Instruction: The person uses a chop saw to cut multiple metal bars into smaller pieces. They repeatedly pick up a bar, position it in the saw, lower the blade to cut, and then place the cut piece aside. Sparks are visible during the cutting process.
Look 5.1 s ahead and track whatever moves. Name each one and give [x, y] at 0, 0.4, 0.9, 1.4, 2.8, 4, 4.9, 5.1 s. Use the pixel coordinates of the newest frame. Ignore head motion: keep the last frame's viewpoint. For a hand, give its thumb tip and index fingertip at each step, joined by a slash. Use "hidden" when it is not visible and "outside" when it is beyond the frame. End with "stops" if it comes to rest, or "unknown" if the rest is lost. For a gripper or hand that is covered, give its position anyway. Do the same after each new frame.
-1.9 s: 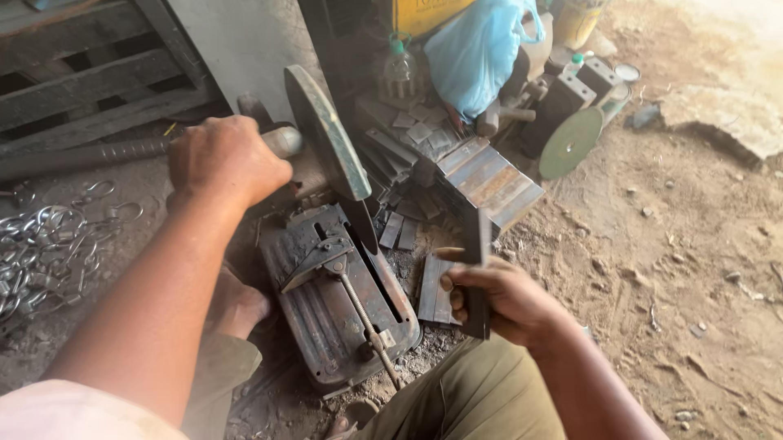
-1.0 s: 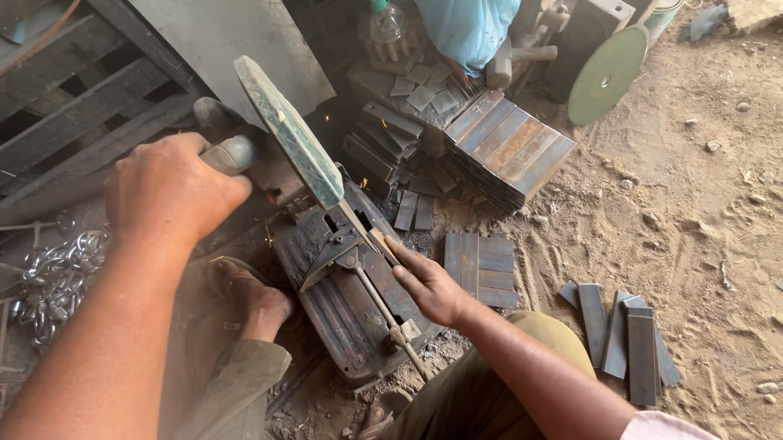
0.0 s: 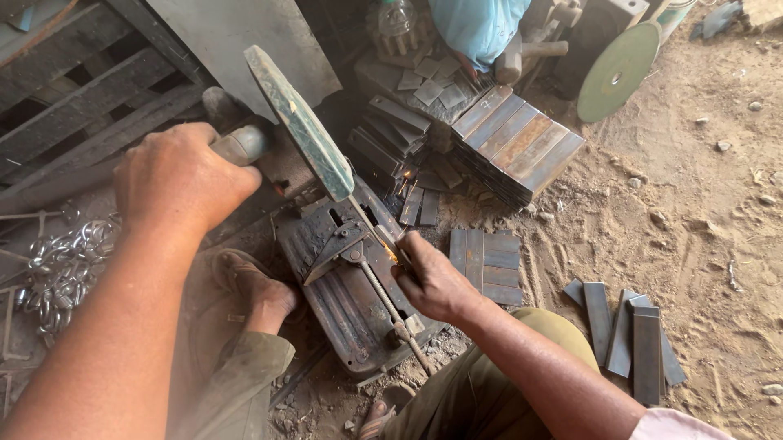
chop saw with green blade guard: [297, 138] [301, 136] [300, 136] [281, 122] [323, 137] [317, 136] [308, 130] [308, 129]
flat steel bar: [399, 251] [423, 183] [437, 208] [651, 337] hidden [640, 365] stops
flat steel bar: [475, 260] [475, 260] [475, 260] [475, 260] [494, 237] [400, 276] [404, 264] [400, 277]
left hand: [241, 168]/[217, 162] [244, 171]/[222, 156] [244, 167]/[222, 150] [242, 157]/[218, 142] [248, 158]/[236, 153] [264, 145]/[222, 152] [247, 161]/[219, 158] [249, 157]/[219, 160]
right hand: [398, 268]/[402, 255] [397, 199]/[380, 184] [416, 238]/[397, 227] [630, 326]/[649, 314] [489, 227]/[491, 239] [417, 289]/[396, 235] [404, 279]/[408, 227] [413, 279]/[395, 234]

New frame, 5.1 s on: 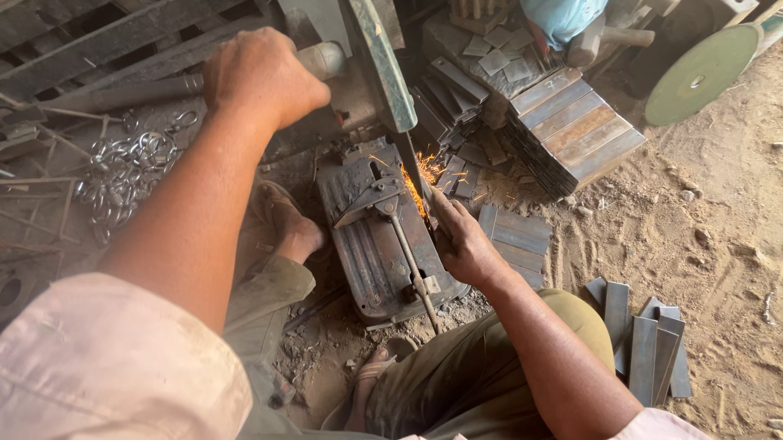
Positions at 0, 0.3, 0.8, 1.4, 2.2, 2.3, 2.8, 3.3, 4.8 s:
flat steel bar: [437, 214] [437, 190] [467, 152] [511, 179] [430, 205] [428, 198] [435, 197] [432, 188] hidden
left hand: [316, 81]/[286, 80] [313, 85]/[285, 80] [318, 89]/[296, 74] [297, 80]/[276, 71] [309, 72]/[277, 74] [309, 71]/[276, 75] [301, 82]/[280, 69] [301, 81]/[281, 71] [302, 87]/[277, 67]
right hand: [439, 233]/[431, 186] [438, 215]/[440, 172] [455, 168]/[430, 153] [583, 180]/[517, 172] [424, 233]/[419, 173] [426, 231]/[420, 177] [425, 228]/[439, 204] [431, 216]/[431, 171] [562, 252]/[599, 242]

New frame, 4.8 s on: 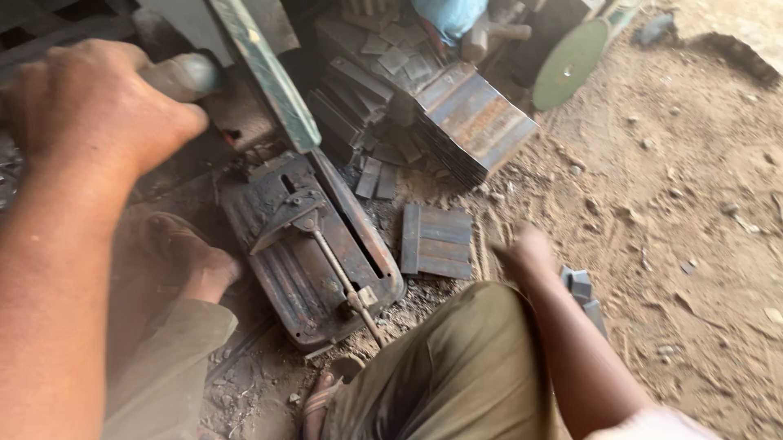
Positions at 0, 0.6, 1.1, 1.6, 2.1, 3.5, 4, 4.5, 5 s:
chop saw with green blade guard: [261, 79] [266, 88] [264, 84] [261, 84] [256, 81] [258, 81] [244, 92] [253, 83] [257, 79]
flat steel bar: [410, 238] [410, 233] [360, 226] [360, 220] [367, 222] [362, 217] [296, 430] [344, 250] [357, 228]
left hand: [185, 113]/[148, 89] [189, 115]/[157, 104] [198, 99]/[155, 103] [188, 110]/[154, 93] [191, 115]/[155, 96] [182, 111]/[150, 94] [171, 108]/[137, 95] [187, 90]/[142, 98] [183, 115]/[147, 95]
right hand: [490, 245]/[521, 230] [415, 244]/[433, 232] [377, 239]/[375, 200] [372, 247]/[376, 202] [361, 248]/[370, 211] [392, 228]/[372, 201] [530, 191]/[462, 172] [378, 256]/[368, 203] [360, 251]/[350, 199]

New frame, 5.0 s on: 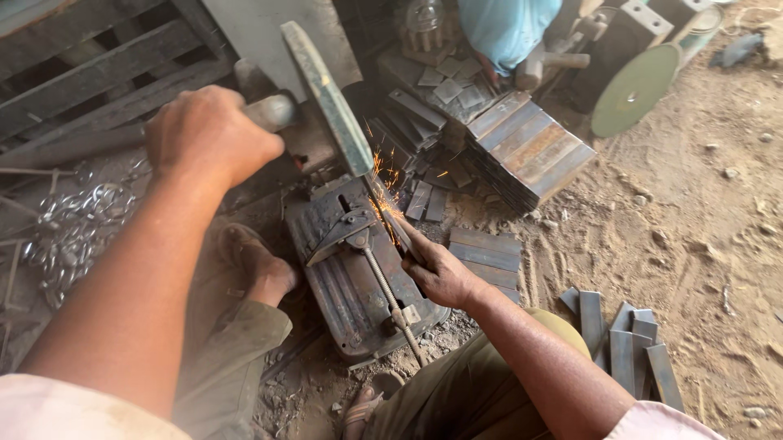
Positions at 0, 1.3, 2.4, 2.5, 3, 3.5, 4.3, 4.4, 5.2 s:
flat steel bar: [403, 238] [406, 216] [443, 200] [447, 223] [626, 356] [637, 369] [655, 390] stops
flat steel bar: [485, 241] [485, 241] [485, 241] [485, 241] [485, 241] [483, 244] [468, 249] [451, 263] [401, 258]
left hand: [267, 142]/[241, 126] [265, 137]/[244, 120] [269, 134]/[248, 119] [267, 134]/[245, 121] [261, 143]/[234, 128] [275, 140]/[246, 147] [278, 126]/[240, 129] [272, 130]/[236, 130] [266, 136]/[250, 125]
right hand: [406, 266]/[399, 217] [411, 241]/[415, 203] [436, 214]/[416, 205] [454, 234]/[440, 222] [628, 330]/[641, 326] [496, 244]/[496, 240] [468, 244]/[469, 226] [449, 260]/[455, 228] [413, 275]/[409, 225]

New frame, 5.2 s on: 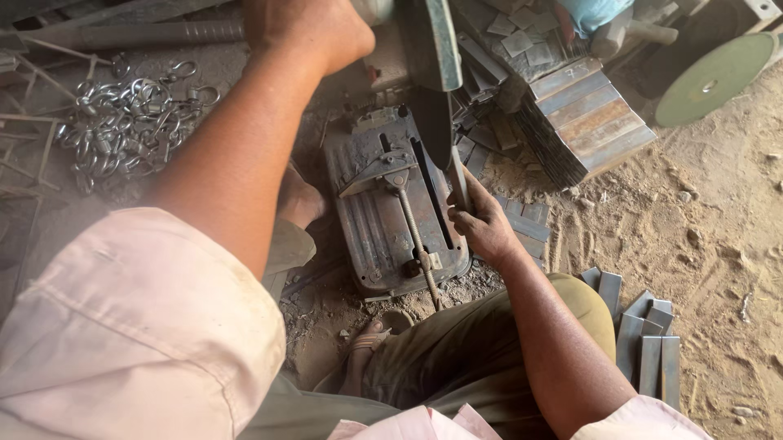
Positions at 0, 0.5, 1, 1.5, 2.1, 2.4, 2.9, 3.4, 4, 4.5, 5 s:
chop saw with green blade guard: [426, 24] [414, 24] [405, 21] [405, 24] [402, 24] [403, 27] [407, 25] [407, 31] [398, 25] [394, 26] [391, 28]
flat steel bar: [459, 186] [477, 195] [482, 169] [489, 173] [498, 150] [524, 92] [504, 153] [589, 179] [486, 163] [495, 156] [488, 155]
left hand: [345, 27]/[330, 12] [361, 21]/[322, 4] [356, 26]/[320, 13] [349, 35]/[324, 18] [347, 32]/[325, 19] [357, 29]/[335, 10] [359, 18]/[319, 13] [344, 18]/[304, 14] [353, 15]/[315, 15] [348, 23]/[321, 11] [345, 24]/[322, 13]
right hand: [451, 214]/[457, 164] [451, 221]/[450, 169] [447, 205]/[471, 172] [465, 198]/[460, 155] [469, 191]/[475, 138] [480, 122]/[448, 110] [478, 207]/[473, 167] [652, 146]/[542, 169] [459, 218]/[447, 155] [457, 209]/[460, 167] [442, 202]/[447, 151]

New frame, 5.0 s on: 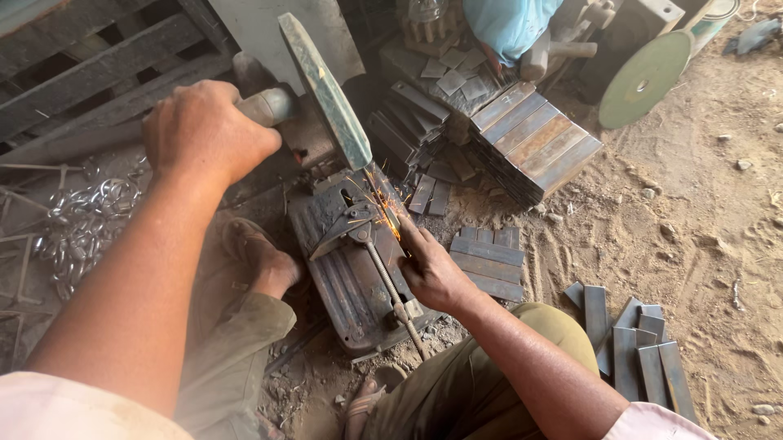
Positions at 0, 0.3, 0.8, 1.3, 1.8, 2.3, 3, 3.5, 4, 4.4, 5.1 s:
chop saw with green blade guard: [323, 106] [324, 103] [322, 102] [338, 104] [331, 107] [331, 107] [331, 107] [307, 114] [324, 105] stops
flat steel bar: [404, 232] [401, 218] [428, 151] [478, 241] [642, 375] hidden hidden [700, 395] stops
flat steel bar: [487, 252] [487, 252] [487, 252] [487, 252] [487, 252] [487, 252] [481, 211] [412, 230] [407, 235] [404, 231] [400, 225]
left hand: [263, 126]/[242, 119] [268, 124]/[243, 121] [265, 127]/[246, 115] [281, 132]/[257, 73] [411, 401]/[401, 374] [307, 308]/[291, 296] [373, 291]/[357, 265] [256, 153]/[232, 123] [262, 141]/[240, 114] [263, 142]/[243, 118] [259, 132]/[239, 118]
right hand: [401, 259]/[396, 209] [413, 248]/[416, 192] [426, 180]/[393, 162] [516, 250]/[492, 214] [648, 337]/[661, 303] [498, 257]/[495, 244] [497, 228]/[504, 212] [417, 262]/[404, 215] [417, 269]/[401, 216] [411, 262]/[416, 219] [417, 258]/[418, 204]

